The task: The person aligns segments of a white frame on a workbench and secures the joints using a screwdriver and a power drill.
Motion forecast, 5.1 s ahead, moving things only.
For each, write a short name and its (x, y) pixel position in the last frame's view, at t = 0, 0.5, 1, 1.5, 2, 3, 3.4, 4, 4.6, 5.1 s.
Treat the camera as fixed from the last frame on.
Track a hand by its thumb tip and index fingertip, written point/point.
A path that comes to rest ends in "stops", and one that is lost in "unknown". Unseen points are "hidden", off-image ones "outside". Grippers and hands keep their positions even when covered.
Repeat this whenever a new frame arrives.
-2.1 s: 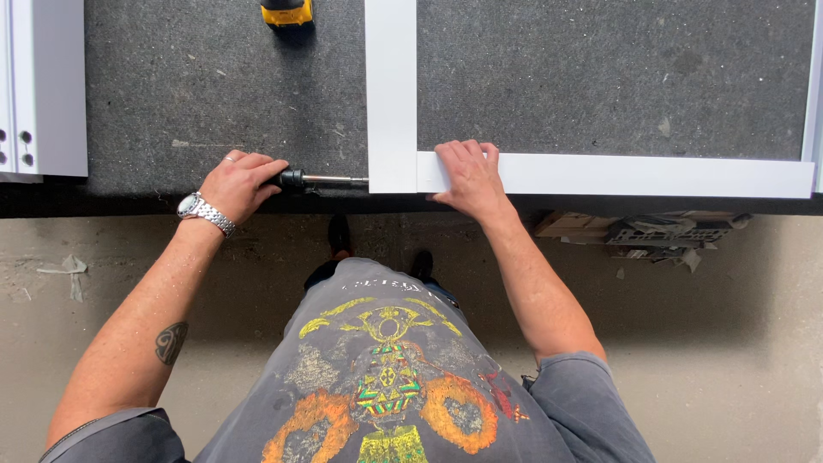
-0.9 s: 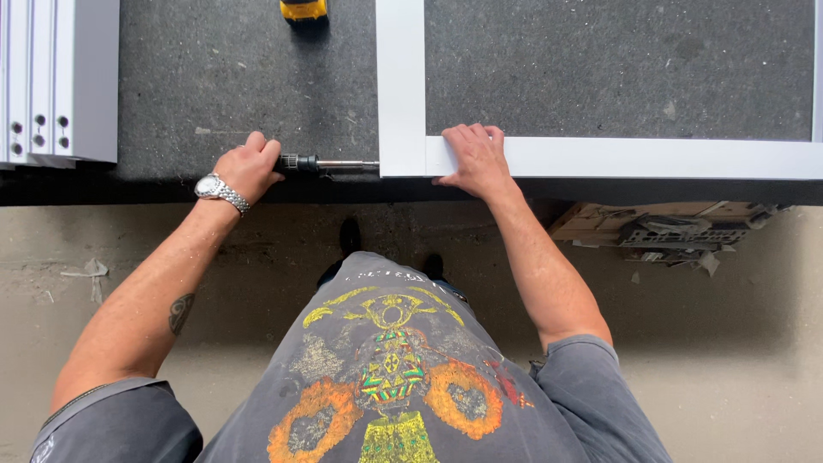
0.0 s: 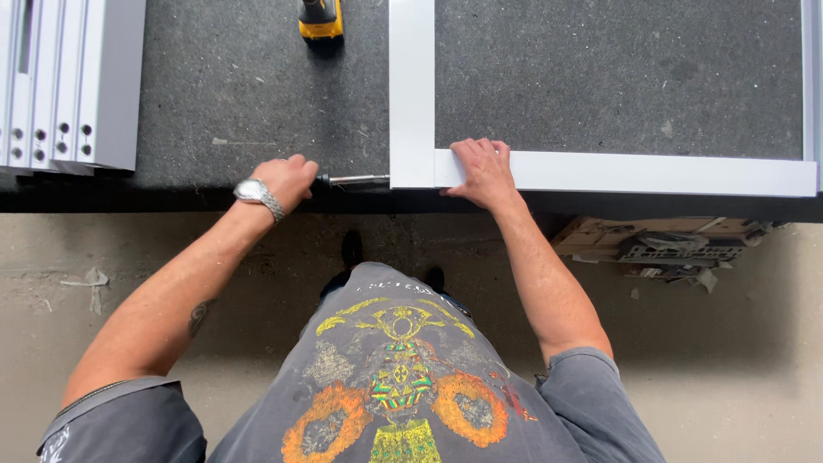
black-handled screwdriver: (324, 181) (323, 175) (325, 180) (320, 180) (315, 180) (299, 169) (300, 162) (296, 170) (298, 172) (309, 176)
left hand: (309, 196)/(302, 177) (304, 188)/(296, 162) (307, 189)/(302, 174) (305, 197)/(300, 173) (304, 194)/(302, 163) (430, 185)/(458, 169) (424, 186)/(455, 169) (425, 186)/(455, 169) (427, 187)/(456, 169) (430, 191)/(460, 174)
right hand: (449, 197)/(451, 150) (451, 196)/(453, 150) (449, 200)/(449, 150) (400, 204)/(420, 188) (322, 241)/(323, 241) (261, 162)/(274, 159) (276, 162)/(279, 168) (286, 179)/(281, 174) (294, 181)/(286, 180) (302, 174)/(296, 181)

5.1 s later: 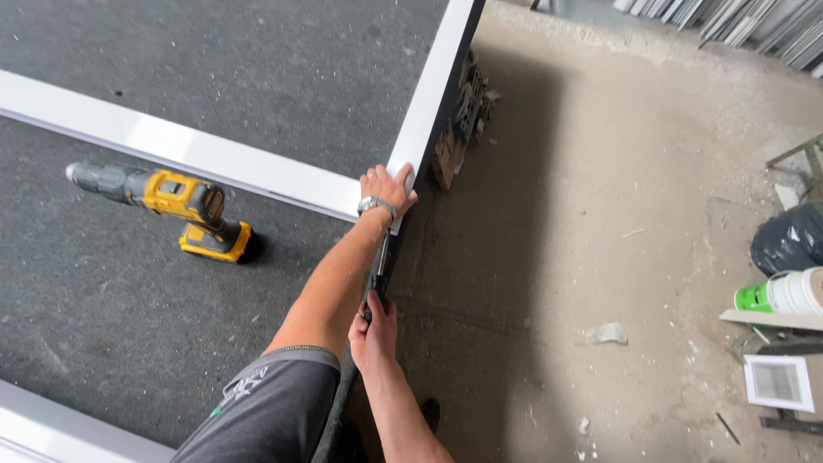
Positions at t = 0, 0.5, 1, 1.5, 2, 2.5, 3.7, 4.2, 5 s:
black-handled screwdriver: (378, 282) (383, 284) (387, 283) (392, 279) (395, 281) (394, 281) (398, 280) (390, 277) (389, 272)
left hand: (415, 195)/(410, 168) (415, 192)/(409, 165) (422, 194)/(416, 167) (432, 191)/(425, 162) (430, 191)/(425, 163) (432, 191)/(426, 163) (428, 193)/(416, 166) (391, 309)/(380, 295) (383, 308)/(377, 294)
right hand: (375, 286)/(376, 298) (396, 296)/(381, 299) (384, 292)/(387, 301) (394, 286)/(386, 294) (398, 284)/(391, 291) (409, 285)/(387, 286) (406, 279)/(392, 284) (407, 267)/(401, 275) (416, 203)/(417, 206)

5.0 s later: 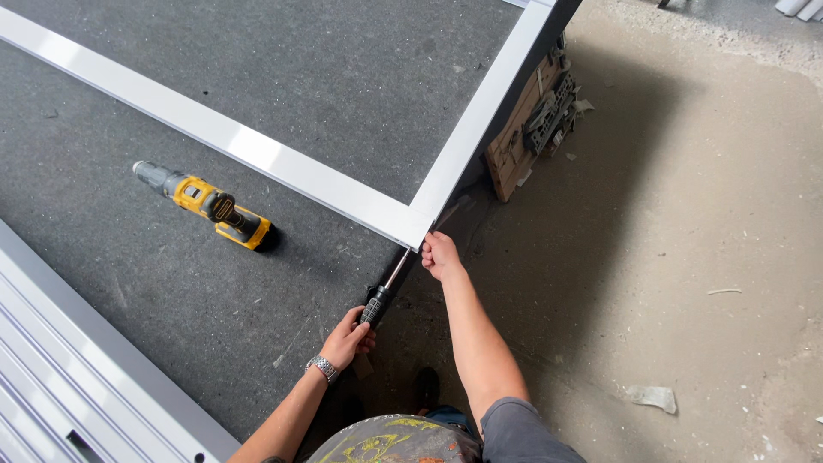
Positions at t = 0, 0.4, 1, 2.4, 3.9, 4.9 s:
short white frame rail: (484, 107) (484, 107) (484, 107) (484, 107) (484, 107) (473, 121)
left hand: (366, 324)/(368, 309) (368, 324)/(366, 308) (377, 332)/(366, 308) (376, 325)/(363, 302) (379, 307)/(371, 297) (386, 309)/(371, 295)
right hand: (423, 232)/(424, 236) (423, 233)/(420, 237) (419, 240)/(418, 242) (419, 243)/(420, 246) (417, 243)/(417, 247) (449, 188)/(453, 198)

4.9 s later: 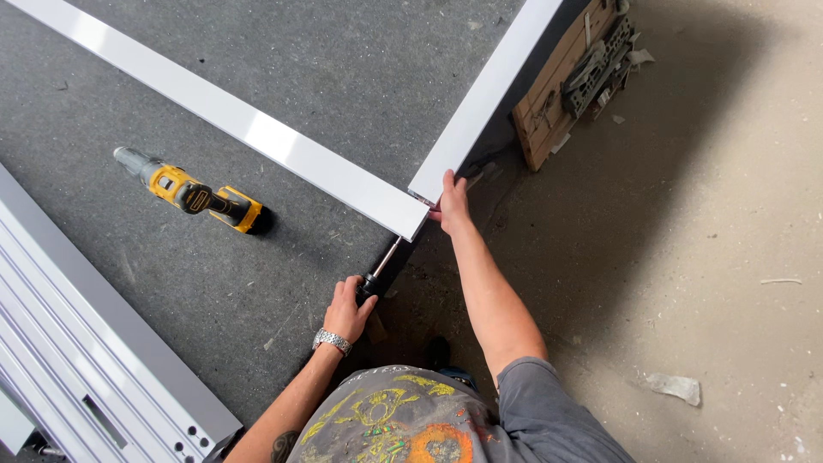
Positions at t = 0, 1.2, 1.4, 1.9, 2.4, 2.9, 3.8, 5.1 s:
short white frame rail: (486, 87) (477, 89) (477, 90) (477, 91) (477, 91) (479, 93) (481, 86) (435, 88)
left hand: (375, 298)/(362, 281) (375, 297)/(364, 279) (375, 297)/(363, 279) (375, 293)/(371, 288) (379, 290)/(381, 291) (378, 285)/(378, 295) (384, 294)/(388, 288) (371, 292)/(382, 282)
right hand: (451, 169)/(458, 178) (447, 163)/(457, 172) (447, 166)/(458, 173) (443, 172)/(460, 177) (441, 174)/(459, 179) (438, 173)/(457, 177) (440, 168)/(461, 173) (420, 171)/(452, 185)

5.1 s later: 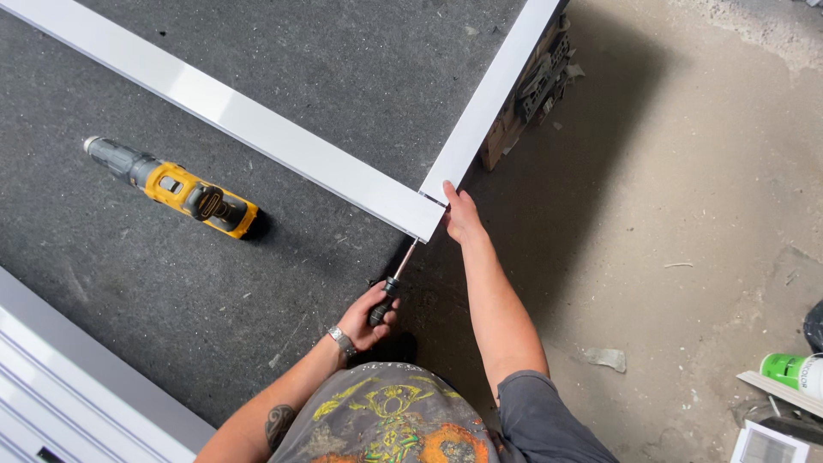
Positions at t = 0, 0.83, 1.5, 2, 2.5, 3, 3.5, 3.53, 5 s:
short white frame rail: (490, 93) (483, 96) (479, 106) stops
left hand: (385, 294)/(393, 283) (399, 296)/(388, 274) (396, 299)/(399, 290) (398, 300)/(396, 302) (395, 302)/(382, 293) (396, 299)/(396, 287) (385, 296)/(388, 308) (386, 298)/(383, 307) (395, 308)/(385, 303)
right hand: (439, 171)/(459, 185) (435, 173)/(458, 183) (437, 176)/(454, 186) (435, 180)/(451, 189) (435, 179)/(452, 194) (431, 178)/(444, 191) (426, 180)/(445, 196) stops

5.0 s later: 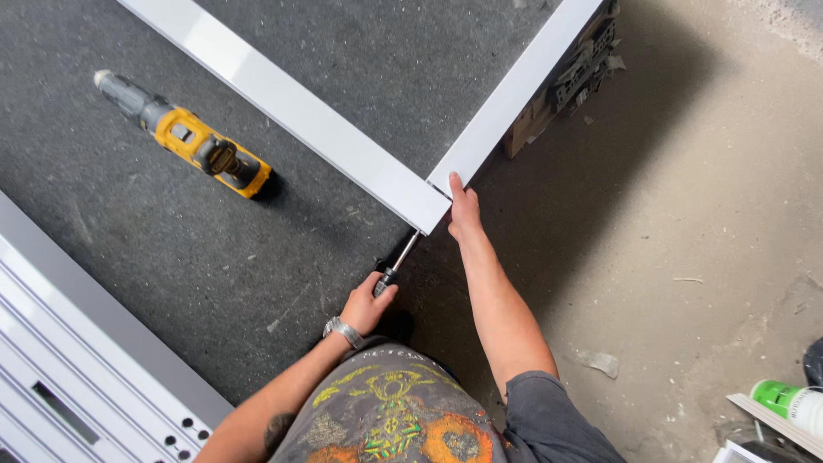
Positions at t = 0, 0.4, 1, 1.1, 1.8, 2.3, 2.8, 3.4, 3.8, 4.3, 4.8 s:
black-handled screwdriver: (390, 274) (384, 271) (375, 260) (376, 260) (332, 276) (336, 278) (336, 278) (336, 278) (336, 278) (349, 282) (346, 281)
short white frame rail: (513, 85) (513, 87) (545, 55) (546, 53) (523, 78) (531, 75) (546, 73) (525, 60) (525, 59) (516, 70) (515, 67)
long white frame profile: (283, 99) (283, 99) (283, 99) (283, 99) (283, 99) (345, 151) (333, 151) (306, 137) stops
left hand: (397, 290)/(387, 282) (390, 290)/(379, 274) (375, 272)/(363, 257) (376, 271)/(363, 258) (333, 291)/(310, 269) (391, 233)/(374, 240) (389, 233)/(381, 239) (387, 232)/(382, 232) (331, 294)/(313, 284) (346, 294)/(330, 283) (348, 289)/(329, 279)
right hand: (448, 167)/(459, 182) (450, 167)/(458, 183) (482, 176)/(450, 139) (483, 171)/(445, 141) (445, 189)/(408, 160) (443, 192)/(407, 165) (453, 194)/(415, 163) (451, 178)/(413, 156) (451, 179)/(413, 155) (446, 182)/(409, 158) (442, 189)/(406, 158)

